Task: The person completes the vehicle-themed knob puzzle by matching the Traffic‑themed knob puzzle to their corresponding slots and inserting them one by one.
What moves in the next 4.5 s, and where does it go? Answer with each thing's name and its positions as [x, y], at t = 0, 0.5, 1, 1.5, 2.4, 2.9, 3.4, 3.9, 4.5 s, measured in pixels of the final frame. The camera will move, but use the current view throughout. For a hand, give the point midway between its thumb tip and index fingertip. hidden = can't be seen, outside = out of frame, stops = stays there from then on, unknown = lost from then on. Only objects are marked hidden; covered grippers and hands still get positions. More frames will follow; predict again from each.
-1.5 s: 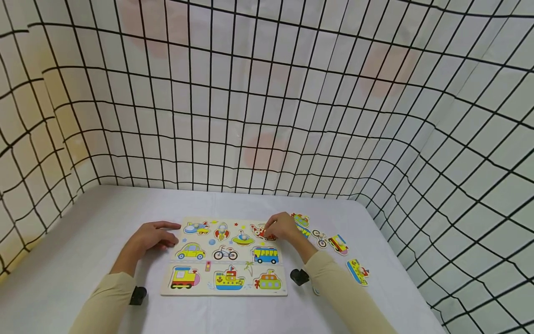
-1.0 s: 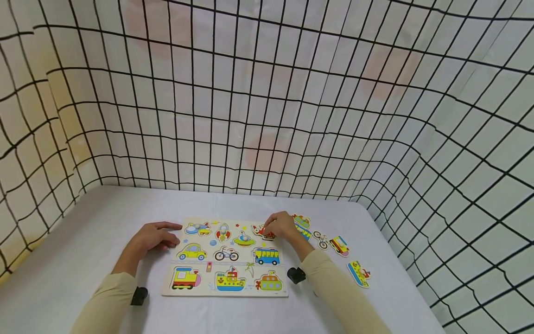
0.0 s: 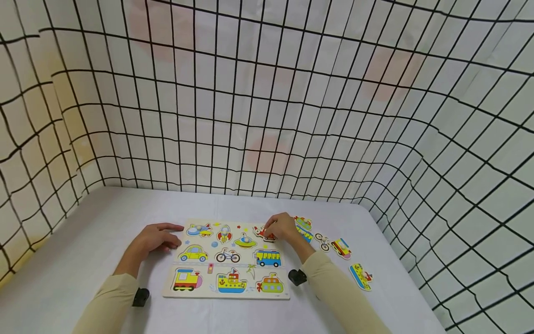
right hand: [269, 231] [268, 230] [268, 232] [268, 232] [305, 237] [322, 236] [334, 241] [346, 249] [356, 249]

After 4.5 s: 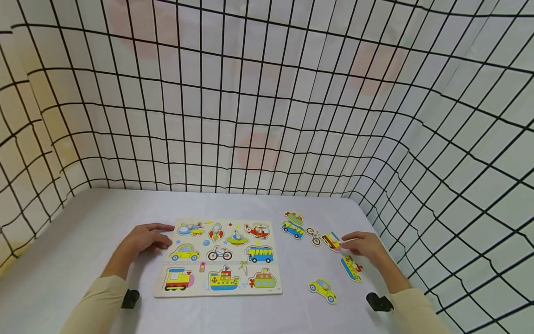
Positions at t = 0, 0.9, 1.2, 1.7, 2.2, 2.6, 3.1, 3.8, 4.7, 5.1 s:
yellow car puzzle piece: [322, 290] [322, 290] [322, 290] [322, 290] [322, 290] [323, 290] [322, 290] [322, 290] [287, 248] [260, 250]
right hand: [345, 242] [339, 240] [342, 242] [332, 247] [324, 269] [324, 282] [326, 284] [326, 284] [290, 246] [261, 245]

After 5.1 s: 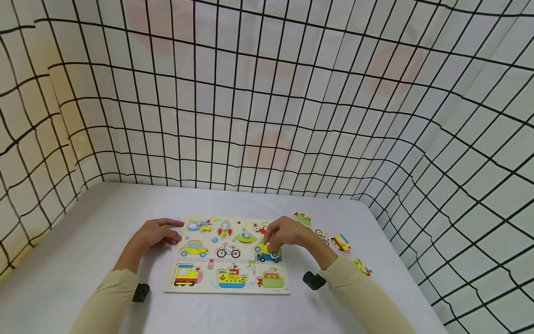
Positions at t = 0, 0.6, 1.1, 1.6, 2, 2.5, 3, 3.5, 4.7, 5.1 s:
yellow car puzzle piece: [268, 250] [238, 251] [215, 252] [206, 252] [201, 251] [195, 251] stops
right hand: [270, 245] [241, 249] [218, 250] [208, 250] [204, 248] [201, 247] [199, 247] [214, 239] [303, 221] [326, 225]

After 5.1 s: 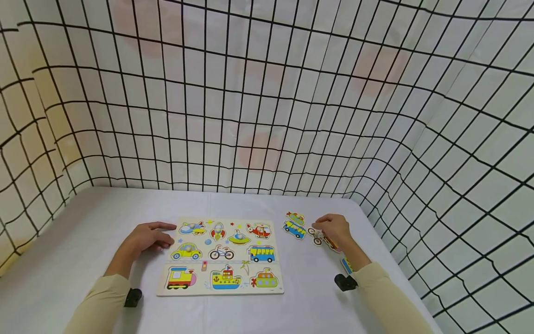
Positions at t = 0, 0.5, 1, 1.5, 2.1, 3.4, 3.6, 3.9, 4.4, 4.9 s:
bicycle puzzle piece: [315, 236] [315, 236] [315, 236] [315, 236] [316, 236] [315, 236] [315, 236] [316, 233] [298, 228] [273, 230]
right hand: [318, 223] [325, 231] [325, 235] [324, 235] [324, 231] [319, 235] [319, 234] [320, 231] [302, 226] [276, 228]

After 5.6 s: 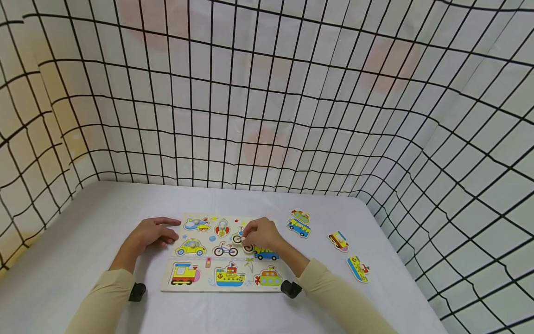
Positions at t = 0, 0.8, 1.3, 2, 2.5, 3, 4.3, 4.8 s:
bicycle puzzle piece: [244, 242] [225, 250] stops
right hand: [246, 240] [227, 250] [226, 250] [227, 249] [238, 239] [260, 229] [315, 226] [338, 228]

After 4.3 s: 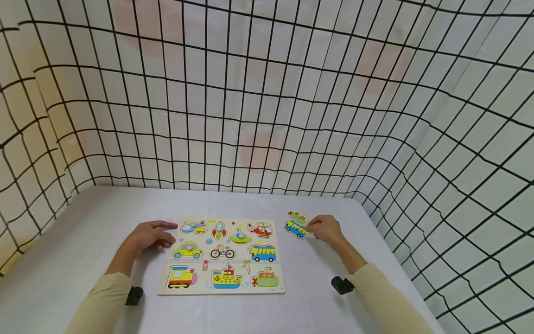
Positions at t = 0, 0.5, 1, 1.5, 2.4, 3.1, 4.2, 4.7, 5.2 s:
red and yellow train puzzle piece: [334, 242] [334, 242] [335, 242] [335, 241] [329, 237] [313, 237] [271, 242] [250, 245] [225, 249]
right hand: [311, 227] [334, 228] [342, 238] [340, 241] [334, 236] [318, 237] [277, 241] [256, 242] [233, 250]

